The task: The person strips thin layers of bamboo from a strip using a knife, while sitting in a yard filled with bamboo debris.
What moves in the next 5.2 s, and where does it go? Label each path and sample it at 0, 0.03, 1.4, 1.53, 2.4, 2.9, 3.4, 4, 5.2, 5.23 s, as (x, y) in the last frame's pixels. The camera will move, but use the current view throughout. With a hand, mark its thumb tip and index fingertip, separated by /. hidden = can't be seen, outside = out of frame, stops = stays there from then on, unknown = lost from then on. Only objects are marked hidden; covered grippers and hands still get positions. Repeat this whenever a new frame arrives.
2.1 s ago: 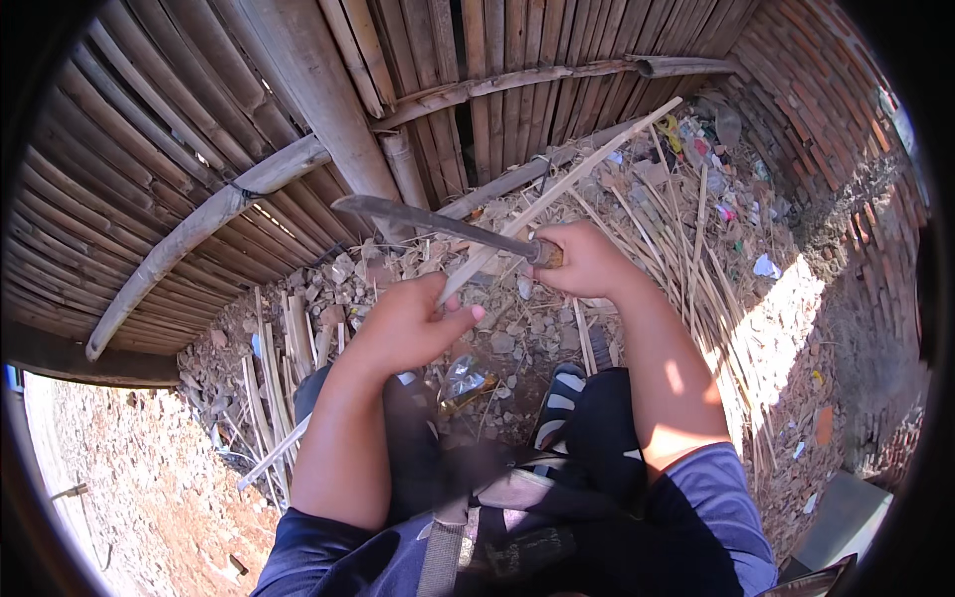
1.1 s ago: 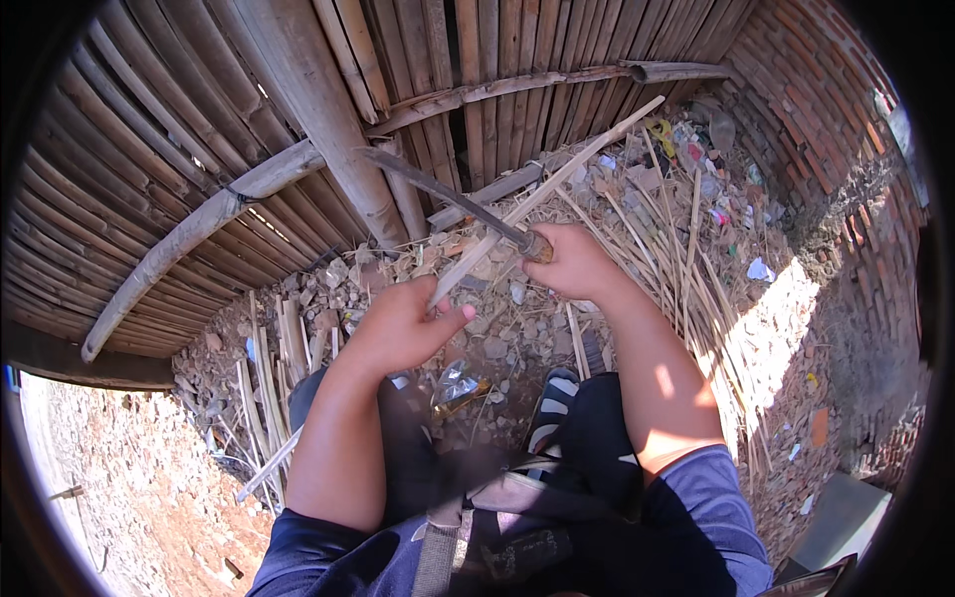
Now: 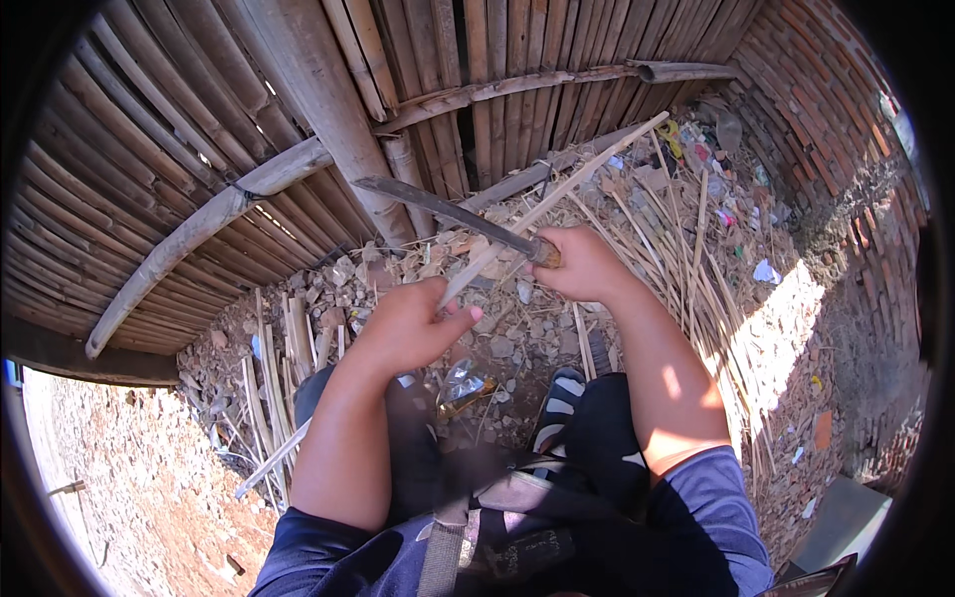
long knife with wooden handle: (460, 215) (461, 215) (461, 233) (461, 233) (461, 241) (461, 245) (461, 247) (452, 237) (502, 183) (499, 182)
long thin bamboo strip: (477, 264) (477, 264) (470, 277) (470, 277) (464, 284) (463, 287) (461, 281) (459, 273) (470, 263) (471, 262)
right hand: (529, 275)/(535, 251) (530, 275)/(535, 251) (532, 280)/(534, 254) (531, 281)/(533, 253) (530, 287)/(531, 257) (529, 288)/(531, 262) (528, 289)/(531, 263) (530, 279)/(538, 253) (547, 256)/(551, 238) (547, 256)/(551, 238)

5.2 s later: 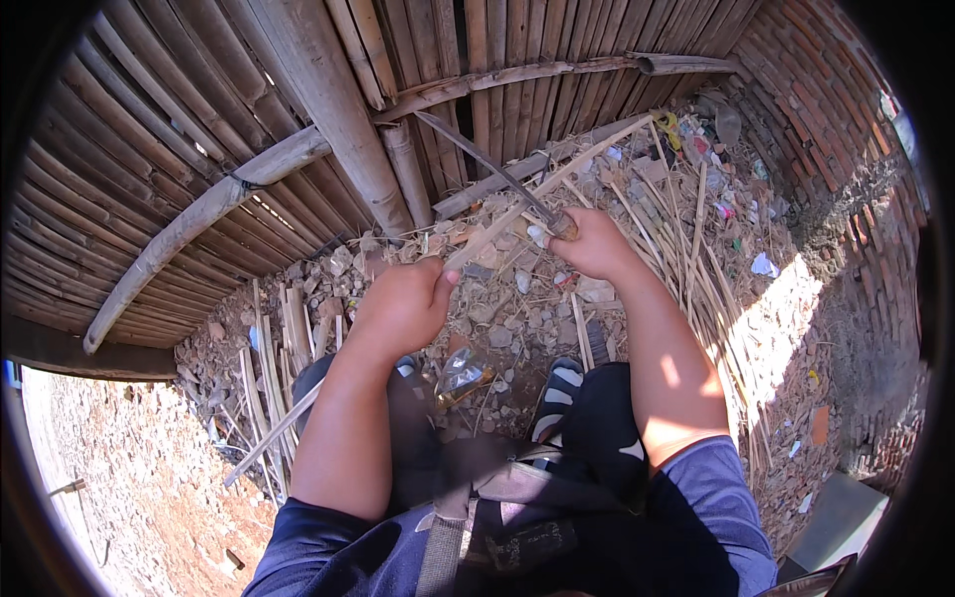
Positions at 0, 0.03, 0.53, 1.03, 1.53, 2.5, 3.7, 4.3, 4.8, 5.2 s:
long knife with wooden handle: (500, 172) (497, 171) (483, 182) (453, 211) (472, 185) (465, 206) (463, 206) (484, 178) (476, 178) (496, 172)
right hand: (545, 245)/(549, 227) (545, 245)/(549, 227) (541, 252)/(544, 229) (530, 262)/(530, 238) (530, 251)/(536, 231) (528, 258)/(539, 238) (531, 265)/(536, 239) (536, 249)/(543, 226) (532, 248)/(539, 230) (540, 244)/(545, 225)

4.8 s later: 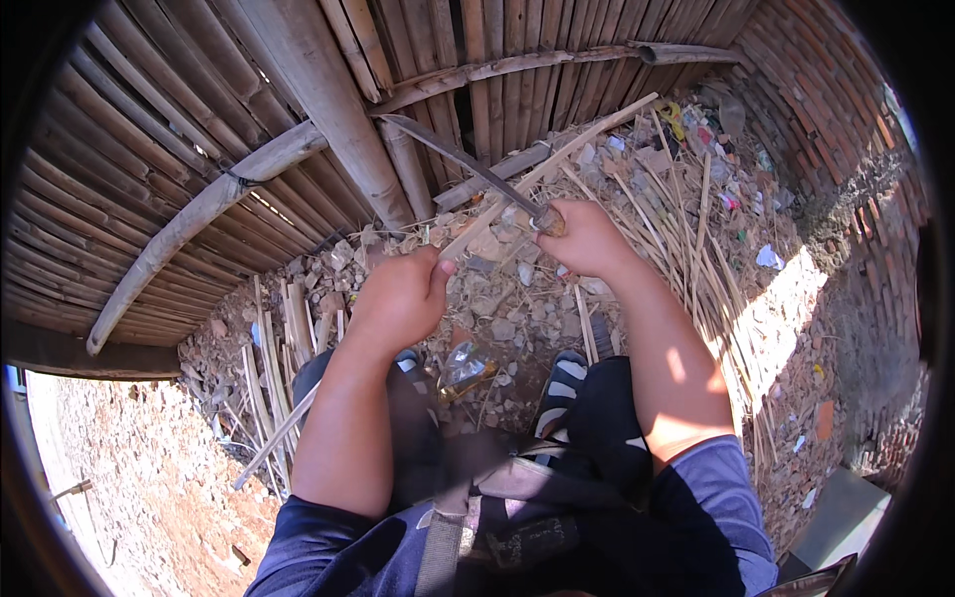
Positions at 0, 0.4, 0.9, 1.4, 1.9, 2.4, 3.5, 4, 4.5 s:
long knife with wooden handle: (477, 169) (498, 162) (478, 181) (448, 207) (457, 206) (457, 211) (456, 216) stops
long thin bamboo strip: (470, 233) (473, 243) (472, 250) (469, 251) (471, 254) (471, 257) (468, 262) stops
right hand: (535, 239)/(542, 221) (544, 235)/(549, 216) (538, 247)/(540, 230) (526, 259)/(527, 234) (529, 257)/(534, 233) (529, 259)/(533, 237) (528, 265)/(529, 238) stops

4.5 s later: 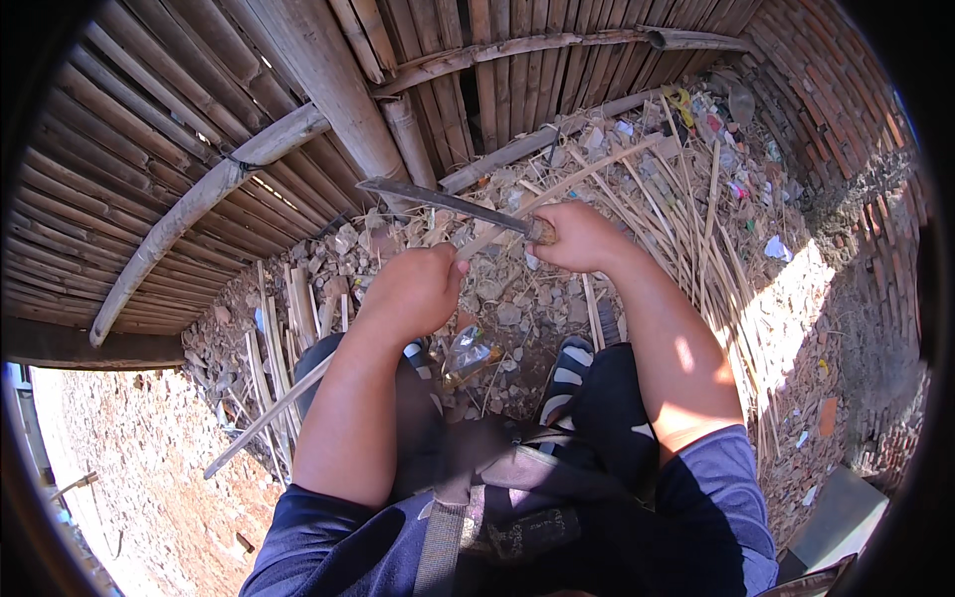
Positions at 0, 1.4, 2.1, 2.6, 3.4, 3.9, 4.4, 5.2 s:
long knife with wooden handle: (460, 204) (455, 193) (465, 187) (483, 166) (459, 203) (459, 212) (458, 215) (453, 193)
left hand: (460, 264)/(444, 272) (452, 251)/(438, 260) (457, 256)/(442, 263) (457, 256)/(441, 265) (457, 265)/(441, 273) (463, 271)/(441, 276) (472, 280)/(442, 279) (450, 255)/(436, 256)
right hand: (534, 253)/(529, 225) (535, 239)/(542, 212) (539, 239)/(545, 216) (546, 229)/(553, 206) (531, 250)/(532, 222) (531, 257)/(530, 227) (528, 260)/(528, 231) (528, 243)/(534, 214)

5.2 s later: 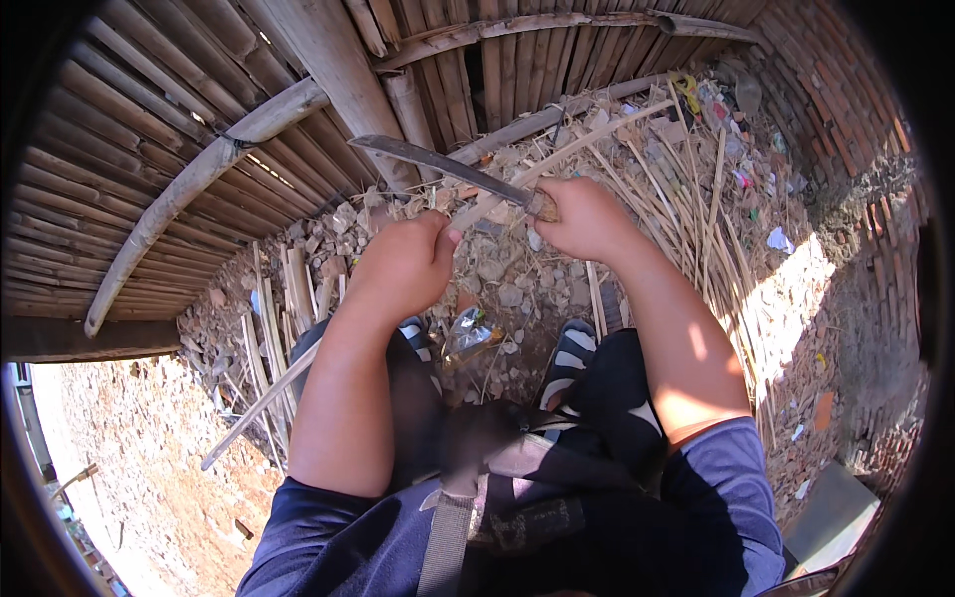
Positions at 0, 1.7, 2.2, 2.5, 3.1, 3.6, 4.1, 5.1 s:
long knife with wooden handle: (458, 170) (517, 102) (496, 121) (467, 144) (491, 137) (464, 162) (465, 163) (466, 171)
long thin bamboo strip: (467, 218) (493, 197) (489, 202) (489, 196) (480, 211) (475, 216) (474, 219) (470, 225)
left hand: (456, 234)/(440, 235) (475, 228)/(453, 230) (474, 232)/(456, 228) (472, 229)/(454, 225) (479, 239)/(455, 233) (479, 242)/(454, 234) (481, 245)/(451, 238) (481, 251)/(451, 243)
right hand: (535, 223)/(541, 194) (563, 189)/(573, 169) (560, 201)/(564, 182) (546, 206)/(553, 186) (560, 204)/(565, 183) (546, 216)/(552, 189) (542, 216)/(550, 192) (542, 223)/(546, 198)

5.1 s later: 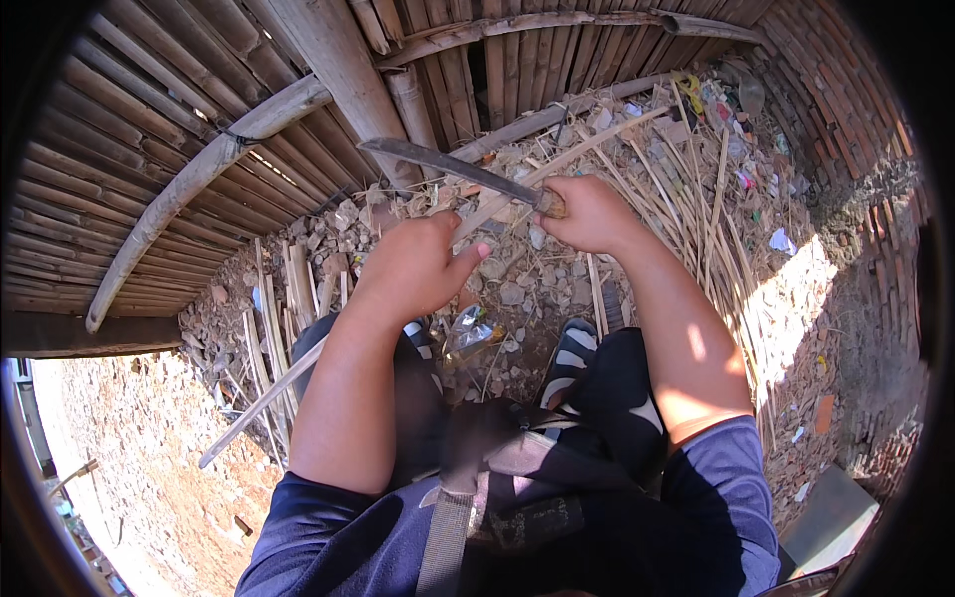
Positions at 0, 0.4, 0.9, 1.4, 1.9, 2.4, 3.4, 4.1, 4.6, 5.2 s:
long knife with wooden handle: (466, 170) (466, 176) (465, 184) (465, 187) (467, 186) (488, 145) (513, 102) (506, 109) (454, 161) (458, 169)
long thin bamboo strip: (470, 224) (466, 230) (464, 234) (465, 239) (465, 240) (471, 209) (490, 195) (489, 196) (488, 200) (484, 209)
left hand: (481, 250)/(450, 242) (481, 254)/(449, 243) (482, 259)/(450, 245) (483, 261)/(449, 251) (480, 257)/(451, 250) (457, 224)/(437, 232) (470, 225)/(447, 232) (470, 228)/(449, 230) (475, 229)/(452, 230) (480, 241)/(457, 230)
right hand: (541, 222)/(545, 197) (539, 228)/(540, 201) (536, 234)/(535, 204) (536, 235)/(536, 206) (540, 234)/(542, 205) (549, 210)/(558, 191) (560, 185)/(568, 164) (562, 188)/(568, 166) (544, 218)/(542, 190) (544, 219)/(547, 198)

